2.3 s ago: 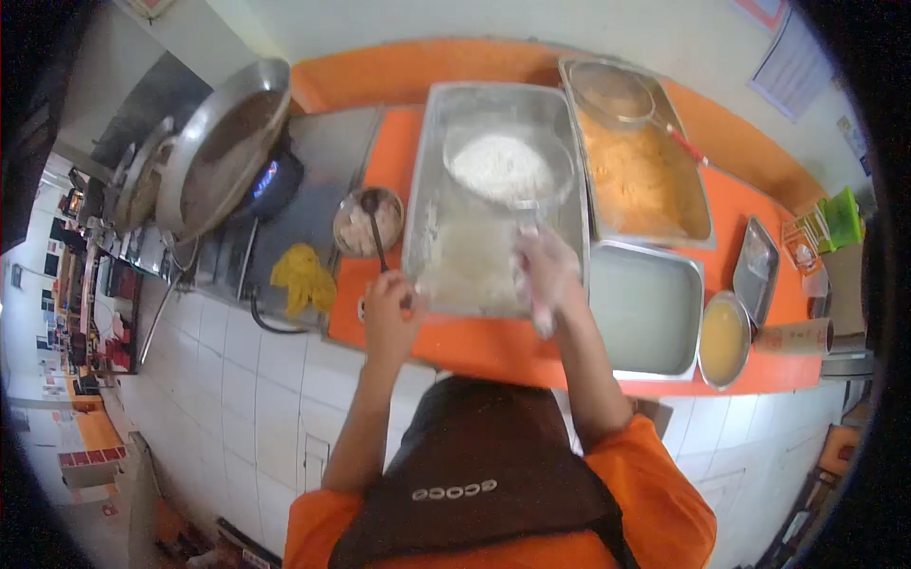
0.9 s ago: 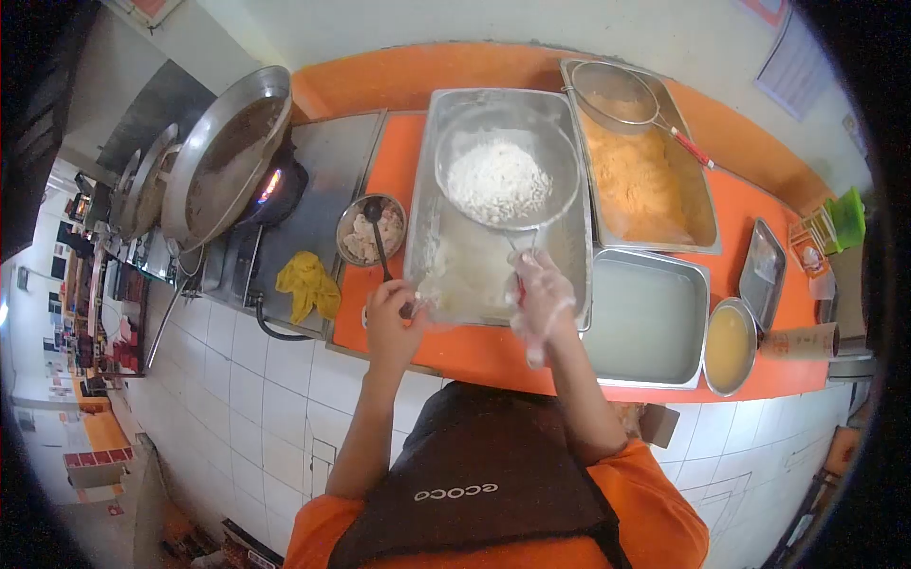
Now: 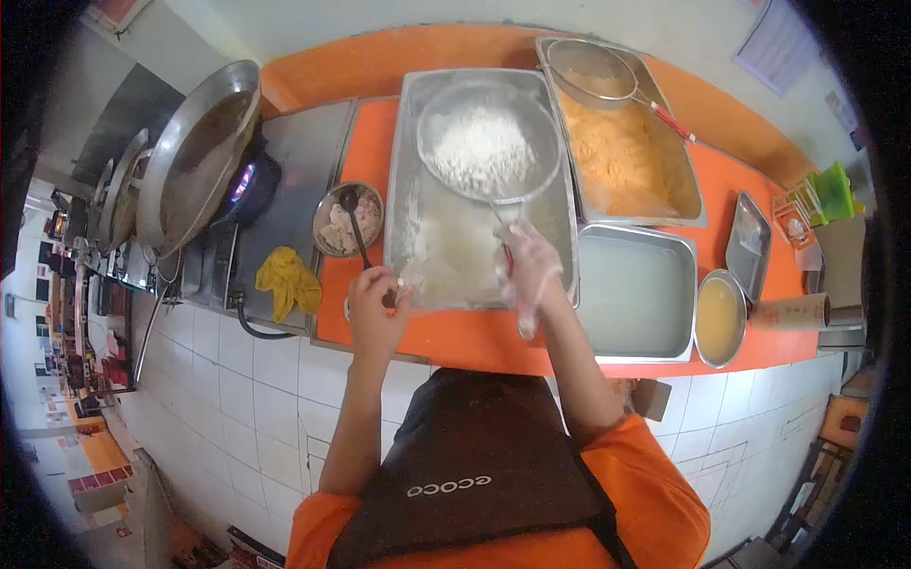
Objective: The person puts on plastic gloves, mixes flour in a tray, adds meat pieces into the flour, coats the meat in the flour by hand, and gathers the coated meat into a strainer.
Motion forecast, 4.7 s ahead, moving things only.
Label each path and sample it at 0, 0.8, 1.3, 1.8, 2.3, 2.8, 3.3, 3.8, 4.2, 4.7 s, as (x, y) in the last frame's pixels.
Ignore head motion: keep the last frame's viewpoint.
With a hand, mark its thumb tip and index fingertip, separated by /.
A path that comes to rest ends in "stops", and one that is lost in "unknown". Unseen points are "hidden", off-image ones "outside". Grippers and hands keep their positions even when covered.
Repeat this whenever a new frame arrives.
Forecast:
mesh strainer with red handle: (488, 142) (468, 109) (485, 141) (486, 133) (477, 115) (521, 122) (537, 196) (539, 253) (748, 381) (714, 437)
left hand: (410, 293)/(397, 289) (409, 294)/(397, 287) (409, 291)/(398, 286) (407, 285)/(396, 280) (398, 269)/(393, 261) (395, 149)/(395, 148) (415, 135)/(399, 103) (389, 326)/(358, 299) (452, 419)/(447, 408) (431, 457)/(428, 442)
right hand: (507, 223)/(499, 233) (495, 208)/(488, 215) (500, 208)/(496, 216) (501, 200)/(493, 208) (496, 194)/(492, 208) (539, 211)/(532, 224) (567, 299)/(553, 311) (545, 330)/(538, 334) (724, 464)/(714, 451) (678, 466)/(685, 458)

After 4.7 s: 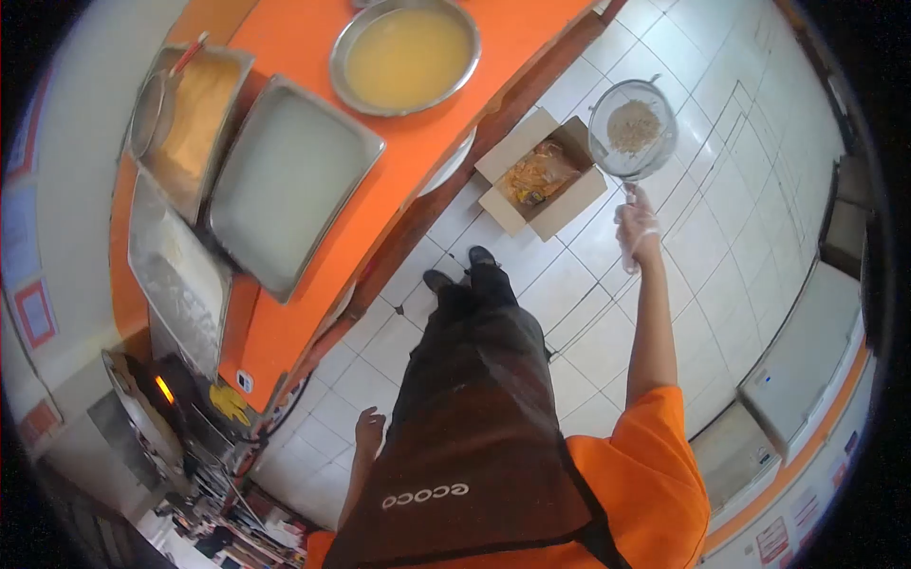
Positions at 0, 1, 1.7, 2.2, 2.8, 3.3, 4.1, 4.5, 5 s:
mesh strainer with red handle: (632, 129) (557, 173) (614, 37) (113, 230) (156, 235) (147, 248) stops
small steel bowl: (187, 357) (187, 357) (187, 357) (187, 357) (187, 357) (186, 369) (142, 344) (141, 315) (129, 319)
black spoon: (194, 358) (194, 358) (194, 358) (194, 358) (194, 358) (194, 358) (174, 298) (176, 272) (153, 280)
raw meat pieces: (192, 359) (192, 359) (192, 359) (192, 359) (192, 359) (200, 363) (174, 322) (207, 294) (236, 293)
left hand: (382, 417)/(375, 407) (371, 421)/(363, 413) (389, 415)/(386, 410) (368, 420)/(364, 419) (210, 379)/(212, 379) (210, 380)/(209, 378) (159, 359)/(154, 358) (155, 334)/(147, 327) (145, 341)/(141, 344)
right hand: (621, 207)/(626, 187) (556, 230)/(558, 204) (556, 167)/(575, 150) (143, 246)/(136, 237) (156, 224)/(153, 219) (142, 245)/(138, 234) (163, 319)/(157, 314) (169, 292)/(161, 286) (147, 297)/(144, 290)

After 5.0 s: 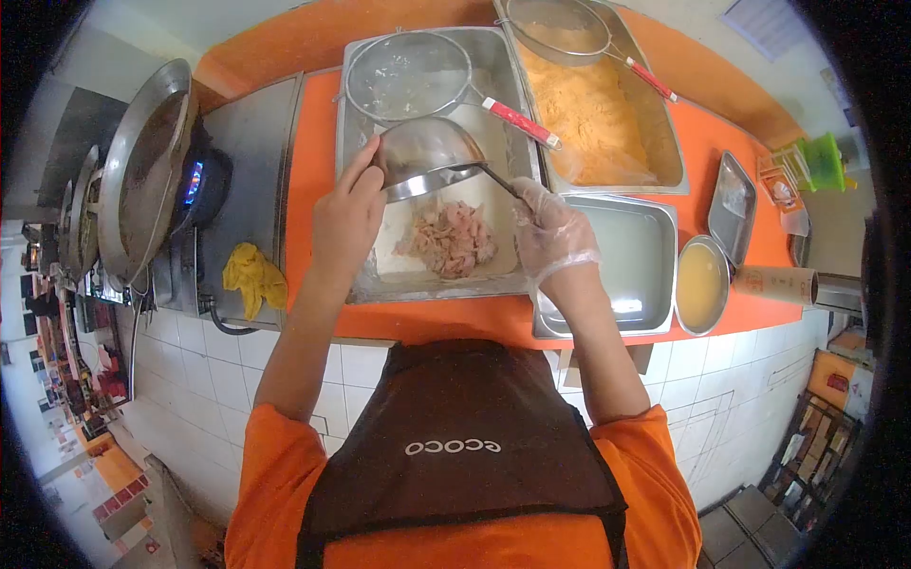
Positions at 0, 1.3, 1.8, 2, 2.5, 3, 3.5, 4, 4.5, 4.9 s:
small steel bowl: (427, 156) (371, 185) (290, 221) (288, 225) (299, 223) stops
black spoon: (491, 174) (476, 214) (334, 234) (318, 226) (332, 225) stops
left hand: (378, 188)/(373, 186) (329, 206)/(321, 190) (264, 256)/(259, 246) (274, 258)/(271, 254) (268, 275)/(263, 274) (291, 212)/(281, 197) (411, 196)/(410, 202) (420, 235)/(430, 235) (484, 269)/(489, 232) (480, 214)/(487, 200)
right hand: (525, 212)/(515, 191) (516, 239)/(505, 222) (440, 180)/(421, 162) (426, 188)/(423, 182) (396, 121)/(406, 103) (403, 203)/(400, 164) (470, 242)/(474, 219) (456, 238)/(466, 234) (454, 247)/(460, 240) (476, 219)/(485, 208)

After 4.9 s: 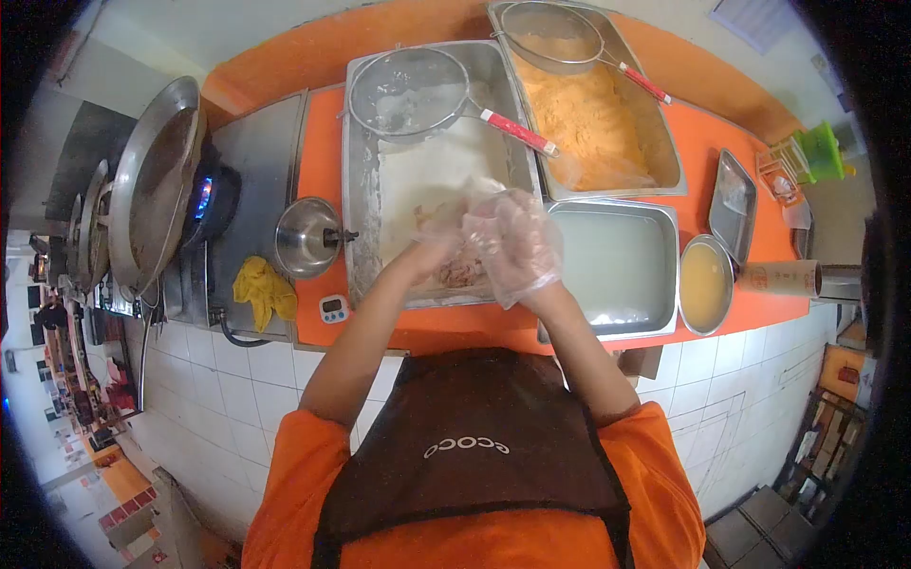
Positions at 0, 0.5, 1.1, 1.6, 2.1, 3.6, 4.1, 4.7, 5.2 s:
left hand: (480, 221)/(488, 208) (421, 201)/(469, 205) (470, 265)/(466, 249) (484, 268)/(488, 242) (454, 264)/(457, 253) (390, 203)/(429, 186) (329, 170)/(372, 155) (434, 272)/(430, 262) (444, 267)/(445, 265)
right hand: (476, 224)/(484, 214) (436, 266)/(449, 248) (460, 245)/(471, 238) (452, 266)/(451, 249) (468, 208)/(474, 191) (433, 252)/(431, 238) (417, 314)/(412, 307) (472, 271)/(472, 266) (488, 255)/(479, 249)

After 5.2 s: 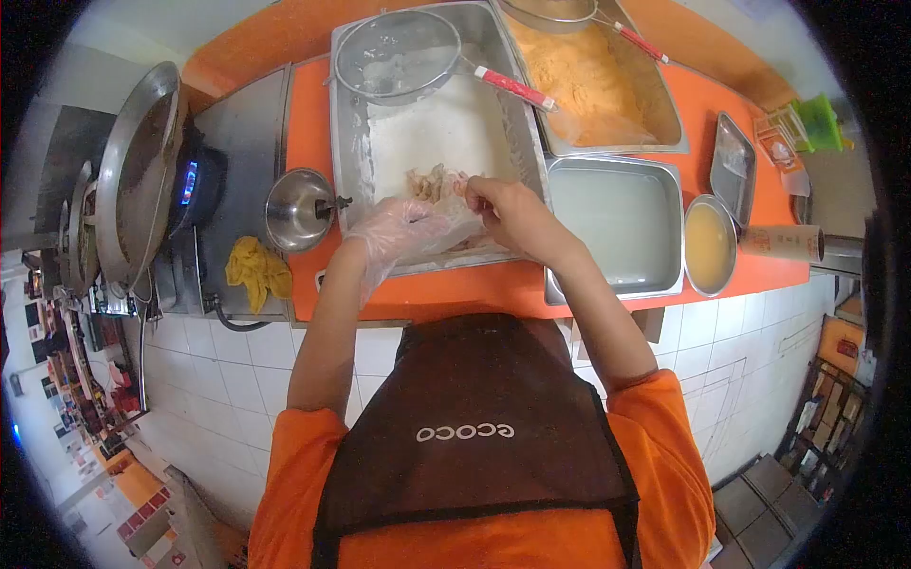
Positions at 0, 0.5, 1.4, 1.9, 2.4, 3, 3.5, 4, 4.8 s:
raw meat pieces: (441, 191) (441, 191) (441, 191) (441, 191) (446, 211) (441, 202) (437, 206) (444, 206) (438, 199)
left hand: (446, 227)/(446, 226) (430, 214)/(433, 213) (453, 213)/(455, 211) (467, 222)/(468, 219) (391, 173)/(395, 173) (422, 184)/(401, 162) (434, 222)/(424, 197) (420, 217)/(409, 201) (412, 190)/(411, 177)
right hand: (491, 212)/(482, 206) (493, 228)/(479, 220) (468, 140)/(429, 145) (435, 112)/(434, 111) (422, 149)/(430, 148) (467, 198)/(470, 168) (436, 226)/(431, 204) (434, 177)/(437, 162) (461, 184)/(446, 154)

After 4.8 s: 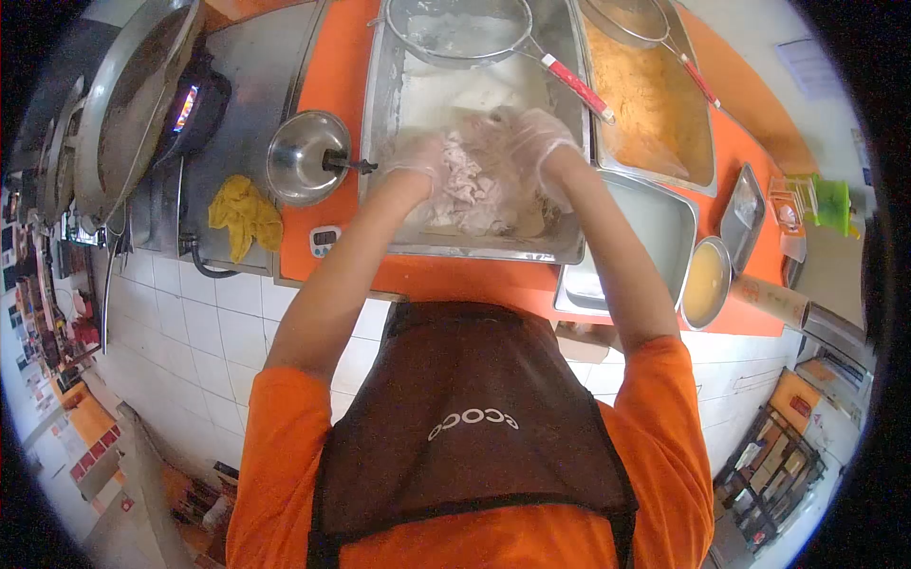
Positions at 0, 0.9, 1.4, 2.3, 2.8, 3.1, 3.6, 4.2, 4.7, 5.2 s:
raw meat pieces: (467, 178) (465, 158) (476, 171) (463, 172) (474, 180) (457, 187) (480, 187) (473, 192) stops
left hand: (445, 163)/(444, 148) (448, 163)/(448, 143) (463, 201)/(461, 169) (449, 179)/(446, 150) (437, 175)/(436, 168) (426, 186)/(424, 173) (462, 192)/(450, 184) (456, 164)/(441, 145) (475, 211)/(460, 203) (440, 181)/(425, 181)
right hand: (497, 168)/(486, 132) (447, 202)/(443, 184) (489, 198)/(486, 181) (457, 185)/(452, 153) (487, 116)/(490, 112) (449, 173)/(444, 158) (485, 132)/(485, 127) (489, 157)/(491, 135) (493, 199)/(488, 168) (512, 158)/(508, 135)

